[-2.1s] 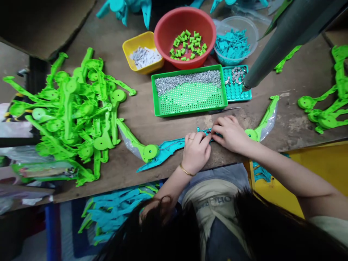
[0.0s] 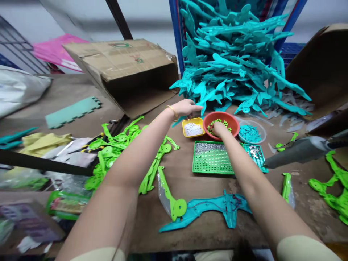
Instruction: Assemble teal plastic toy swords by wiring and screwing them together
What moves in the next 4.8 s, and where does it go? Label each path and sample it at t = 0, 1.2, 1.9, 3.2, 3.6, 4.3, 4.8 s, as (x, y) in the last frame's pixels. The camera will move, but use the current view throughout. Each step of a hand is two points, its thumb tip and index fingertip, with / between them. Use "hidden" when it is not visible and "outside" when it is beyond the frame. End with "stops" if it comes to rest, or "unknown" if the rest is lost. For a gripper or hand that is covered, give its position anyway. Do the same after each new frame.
teal toy cover shell: hidden (159, 115) (132, 177) (202, 254) outside (179, 249) (228, 183)
small green plastic clip: hidden (196, 160) (207, 184) hidden hidden hidden hidden
left hand: (202, 106)/(196, 111) (173, 155)/(190, 152) (20, 148)/(85, 120) (169, 177)/(193, 183) (169, 180)/(193, 185) (84, 209)/(117, 209) (168, 215)/(166, 211)
right hand: (209, 128)/(211, 128) (196, 162)/(198, 157) (202, 176)/(208, 185) (188, 162)/(190, 160) (185, 165)/(190, 167) (225, 247)/(222, 251) (261, 215)/(251, 186)

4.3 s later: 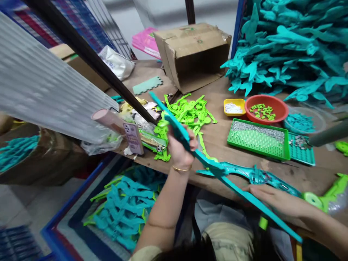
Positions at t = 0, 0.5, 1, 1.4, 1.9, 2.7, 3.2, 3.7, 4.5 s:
teal toy body with green blades: (256, 176) (256, 176) (265, 183) (265, 189) (267, 194) (263, 184) (264, 183) (253, 179) (317, 199)
teal toy cover shell: (217, 170) (261, 156) (273, 165) (273, 173) (268, 184) (267, 183) (267, 181) (261, 179) (320, 200)
left hand: (170, 124)/(186, 129) (205, 159)/(203, 158) (212, 170)/(207, 167) (206, 172)/(202, 170) (196, 169)/(207, 177) (204, 173)/(210, 176) (205, 172)/(210, 175) (255, 179)/(248, 168) (324, 214)/(309, 202)
right hand: (251, 188)/(245, 197) (293, 187)/(286, 166) (316, 193)/(304, 173) (321, 203)/(307, 180) (314, 209)/(303, 185) (308, 207)/(300, 183) (307, 207)/(300, 182) (297, 205)/(294, 184) outside/(343, 187)

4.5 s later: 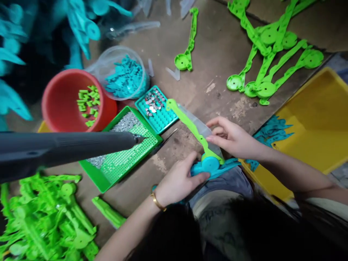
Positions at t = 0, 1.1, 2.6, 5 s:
teal toy body with green blades: (198, 168) (189, 162) (177, 172) (175, 176)
teal toy cover shell: (198, 170) (187, 163) (180, 164) (179, 169)
left hand: (210, 173)/(202, 165) (200, 167)/(194, 154) (172, 176)/(162, 189) (151, 198)/(154, 193)
right hand: (206, 138)/(205, 128) (220, 156)/(215, 154) (201, 157)/(199, 154) (124, 78)/(128, 70)

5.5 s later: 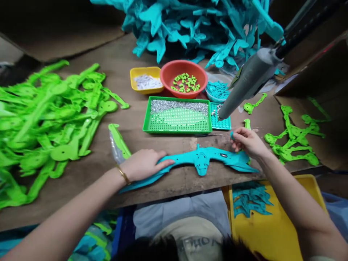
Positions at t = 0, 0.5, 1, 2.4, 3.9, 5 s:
teal toy body with green blades: (202, 160) (200, 161) (201, 161) (210, 163) (188, 164) (187, 154)
teal toy cover shell: (202, 159) (200, 159) (201, 160) (210, 162) (188, 164) (187, 154)
grey electric screwdriver: (249, 82) (249, 82) (249, 82) (249, 82) (149, 86) (157, 89)
small teal battery cover: (232, 136) (223, 151) (223, 151) hidden hidden hidden
left hand: (174, 162)/(163, 163) (173, 161)/(163, 162) (173, 161)/(163, 163) (182, 167)/(169, 169) (133, 137)/(135, 137) (125, 136)/(127, 132)
right hand: (231, 136)/(233, 137) (224, 151)/(224, 150) (222, 153)/(222, 155) (216, 151)/(212, 147) (128, 91)/(141, 85) (136, 91)/(144, 85)

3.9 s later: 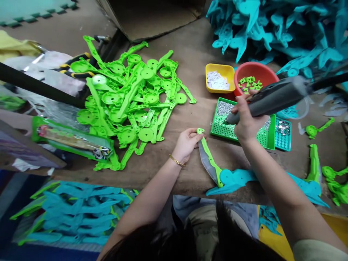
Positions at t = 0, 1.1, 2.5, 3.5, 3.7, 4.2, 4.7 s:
teal toy body with green blades: (269, 180) (266, 168) (268, 169) (270, 165) (273, 168) (269, 167) (270, 162)
teal toy cover shell: (269, 180) (266, 168) (268, 169) (270, 165) (273, 168) (269, 167) (270, 162)
grey electric screwdriver: (270, 99) (273, 102) (252, 128) (311, 126) (298, 148) (297, 136) (280, 110)
left hand: (207, 133)/(202, 131) (200, 130)/(197, 124) (216, 149)/(205, 142) (222, 158)/(208, 147) (223, 158)/(209, 148) (223, 158)/(209, 148) (219, 152)/(210, 146)
right hand: (241, 97)/(246, 91) (246, 98)/(248, 90) (222, 130)/(230, 116) (268, 125)/(280, 115) (249, 155)/(264, 140) (250, 136)/(265, 125) (253, 108)/(254, 109)

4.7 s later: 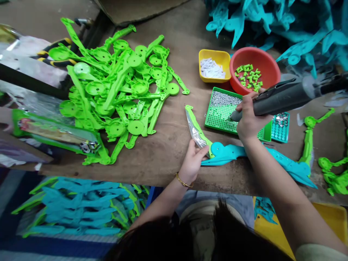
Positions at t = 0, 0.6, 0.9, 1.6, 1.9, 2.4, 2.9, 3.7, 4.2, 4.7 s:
teal toy body with green blades: (264, 154) (268, 158) (270, 159) (269, 157) (269, 158) (266, 163) (268, 163) (272, 156) (257, 170) (268, 164)
teal toy cover shell: (264, 154) (268, 158) (270, 159) (269, 157) (269, 158) (266, 163) (268, 163) (272, 156) (257, 170) (268, 164)
grey electric screwdriver: (276, 99) (275, 102) (280, 103) (275, 101) (286, 102) (289, 158) (291, 130) (294, 101) hidden hidden
left hand: (212, 145)/(204, 139) (211, 147)/(204, 139) (211, 146)/(204, 139) (212, 147)/(204, 139) (212, 147)/(204, 140) (212, 148)/(206, 139) (211, 147)/(204, 145) (209, 160)/(203, 156) (209, 159)/(198, 155) (205, 162)/(197, 158)
right hand: (246, 96)/(248, 99) (246, 99)/(247, 99) (253, 99)/(258, 94) (247, 98)/(248, 99) (258, 96)/(266, 89) (230, 158)/(249, 140) unknown

